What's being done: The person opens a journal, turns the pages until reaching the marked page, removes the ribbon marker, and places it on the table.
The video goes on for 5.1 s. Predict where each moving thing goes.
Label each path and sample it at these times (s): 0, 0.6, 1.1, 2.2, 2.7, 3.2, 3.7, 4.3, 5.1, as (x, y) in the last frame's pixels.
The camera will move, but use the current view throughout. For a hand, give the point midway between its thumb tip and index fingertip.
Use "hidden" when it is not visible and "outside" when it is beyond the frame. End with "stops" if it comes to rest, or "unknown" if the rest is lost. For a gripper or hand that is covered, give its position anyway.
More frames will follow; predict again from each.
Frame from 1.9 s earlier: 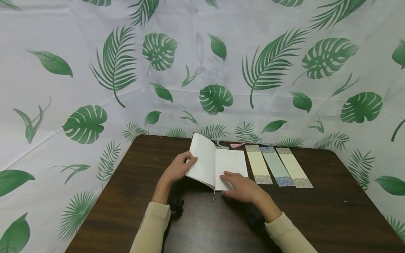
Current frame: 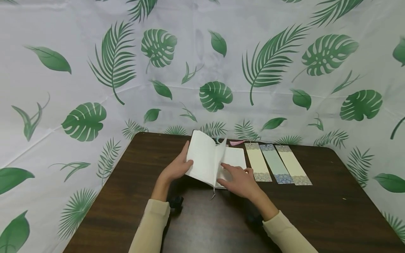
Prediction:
right hand: (222, 171) (214, 178) (227, 181) (236, 181) (236, 178) (238, 157) (217, 174) (212, 178) (227, 179)

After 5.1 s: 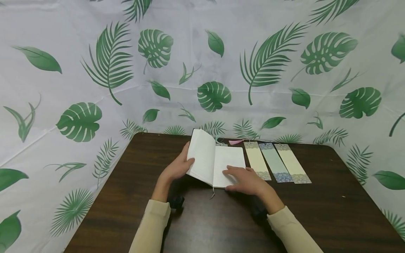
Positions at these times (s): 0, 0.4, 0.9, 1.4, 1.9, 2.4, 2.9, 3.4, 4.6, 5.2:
right hand: (226, 179) (229, 180) (234, 175) (241, 153) (216, 168) (213, 175) (225, 177) (227, 179) (237, 161) (216, 170)

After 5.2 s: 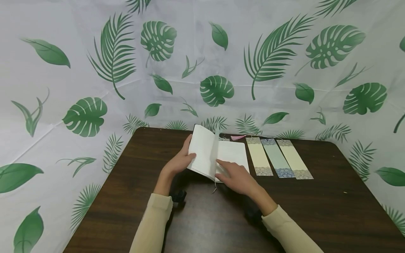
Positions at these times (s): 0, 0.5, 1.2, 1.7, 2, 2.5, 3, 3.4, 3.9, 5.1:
right hand: (218, 167) (214, 173) (224, 175) (231, 176) (231, 175) (230, 175) (231, 176) (231, 175) (231, 173) (236, 174)

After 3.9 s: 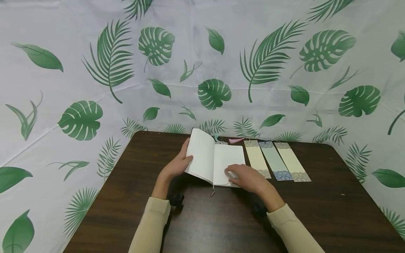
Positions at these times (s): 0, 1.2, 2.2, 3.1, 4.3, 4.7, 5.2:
right hand: (229, 176) (234, 177) (222, 165) (212, 176) (227, 178) (228, 178) (233, 179)

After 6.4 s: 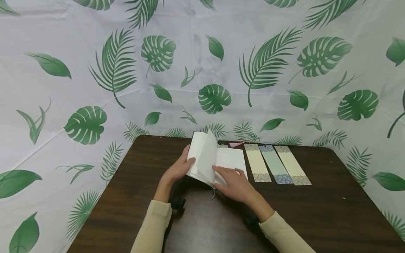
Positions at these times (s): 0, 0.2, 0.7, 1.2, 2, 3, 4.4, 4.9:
right hand: (215, 175) (212, 178) (214, 178) (222, 181) (227, 181) (232, 165) (210, 180) (211, 179)

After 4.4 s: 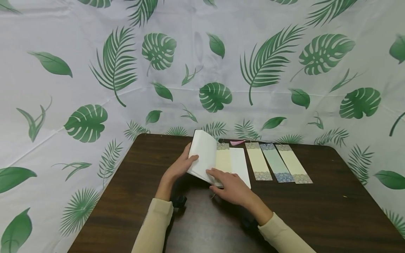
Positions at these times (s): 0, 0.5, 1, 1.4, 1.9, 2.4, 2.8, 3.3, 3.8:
black journal with white pages: (216, 164) (216, 164) (216, 164) (216, 164) (219, 163) (230, 165) stops
cream bookmark with patterned ends: (223, 161) (223, 161) (223, 161) (216, 166) (229, 165) (265, 158) (292, 157) (314, 159) (321, 164)
left hand: (196, 147) (196, 148) (196, 148) (198, 147) (201, 151) (220, 150) (246, 168) (247, 181) (248, 182)
right hand: (210, 179) (212, 178) (228, 160) (231, 158) (237, 157) (264, 151) (294, 150) (318, 157) (328, 163)

